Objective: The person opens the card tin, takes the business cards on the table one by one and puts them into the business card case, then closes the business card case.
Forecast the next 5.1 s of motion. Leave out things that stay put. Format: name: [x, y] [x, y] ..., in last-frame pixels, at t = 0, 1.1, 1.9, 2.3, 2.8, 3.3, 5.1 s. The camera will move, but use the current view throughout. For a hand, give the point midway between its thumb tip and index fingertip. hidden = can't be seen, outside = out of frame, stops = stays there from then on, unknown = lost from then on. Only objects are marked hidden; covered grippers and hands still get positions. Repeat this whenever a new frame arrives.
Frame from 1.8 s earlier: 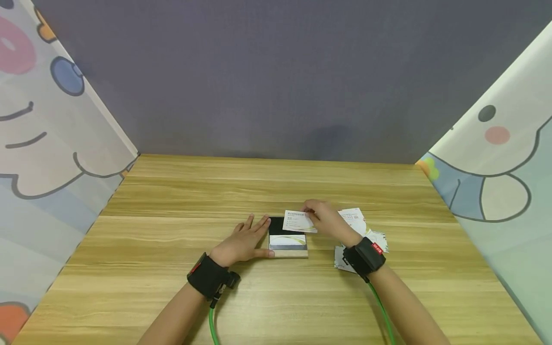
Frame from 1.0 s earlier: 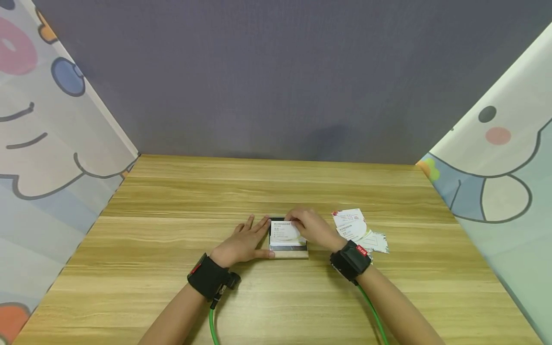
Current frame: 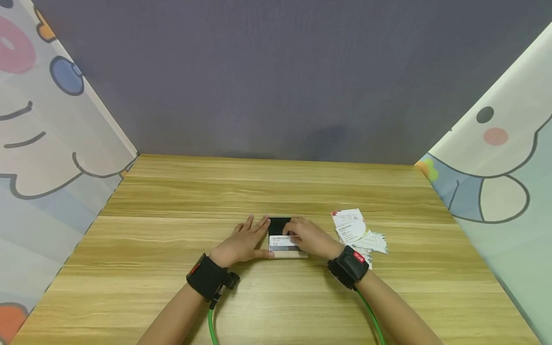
white business card: [349, 225] [349, 225] [347, 227] [348, 228] [348, 229] [350, 231] [305, 225]
right hand: [287, 241] [313, 234] [353, 234] [357, 235] [357, 235] [356, 232] [308, 220]

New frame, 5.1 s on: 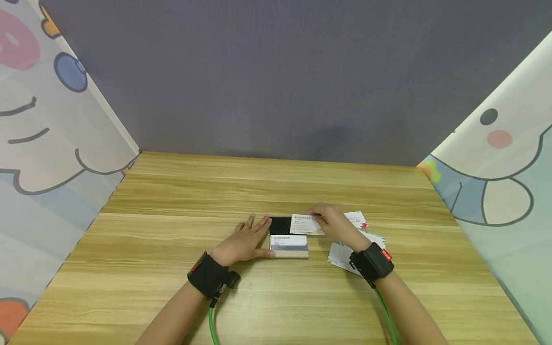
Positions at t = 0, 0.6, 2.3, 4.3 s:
white business card: [307, 224] [288, 227] [287, 242] [288, 240]
right hand: [310, 219] [290, 221] [289, 242] [371, 245]

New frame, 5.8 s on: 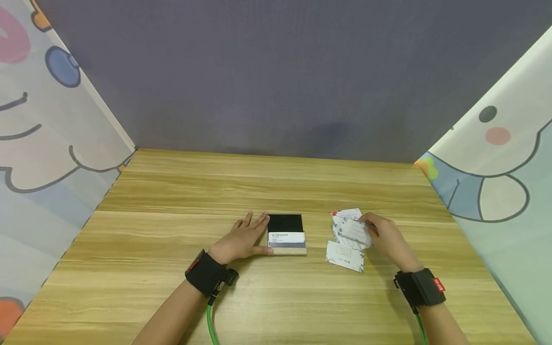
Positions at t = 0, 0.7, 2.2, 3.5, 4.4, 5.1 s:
business card with leafy border: [354, 230] [317, 221] [285, 233] [286, 238] stops
right hand: [366, 228] [323, 219] [287, 227] [303, 236] [351, 259] [351, 262]

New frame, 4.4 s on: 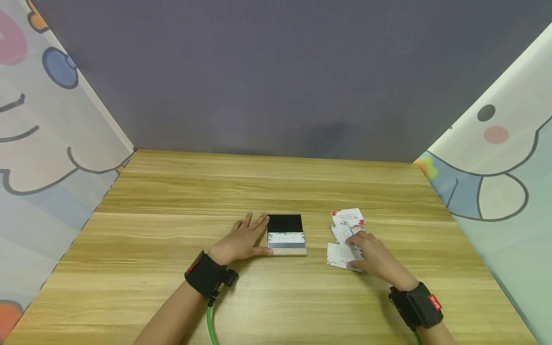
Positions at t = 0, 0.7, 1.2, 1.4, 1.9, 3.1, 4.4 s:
white business card with leaf corners: [344, 256] [344, 256] [344, 254] [343, 253] [327, 236] [286, 228] [284, 239]
right hand: [351, 259] [351, 261] [351, 253] [352, 248] [335, 231] [290, 221] [287, 238]

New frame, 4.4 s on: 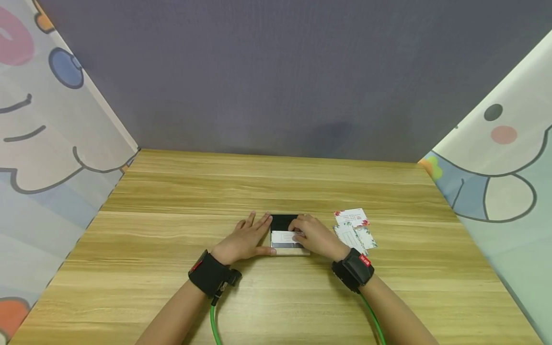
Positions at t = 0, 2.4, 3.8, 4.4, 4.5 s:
right hand: [290, 238] [356, 243] [349, 242] [345, 245] [346, 246]

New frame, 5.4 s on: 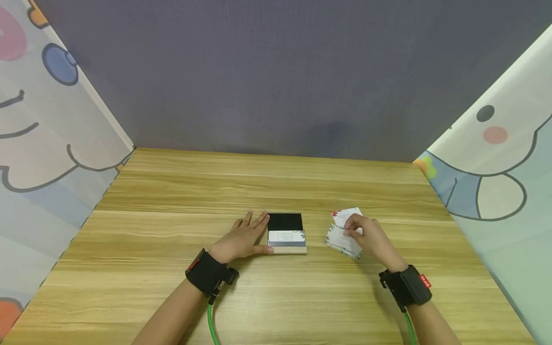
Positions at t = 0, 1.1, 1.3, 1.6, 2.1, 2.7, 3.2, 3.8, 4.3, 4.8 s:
business card with leafy border: [344, 241] [317, 222] [306, 219] [292, 220] [287, 228] [285, 233] stops
right hand: [348, 235] [323, 216] [312, 214] [296, 214] [288, 221] [286, 230] [287, 239] [302, 233] [337, 235] [346, 240]

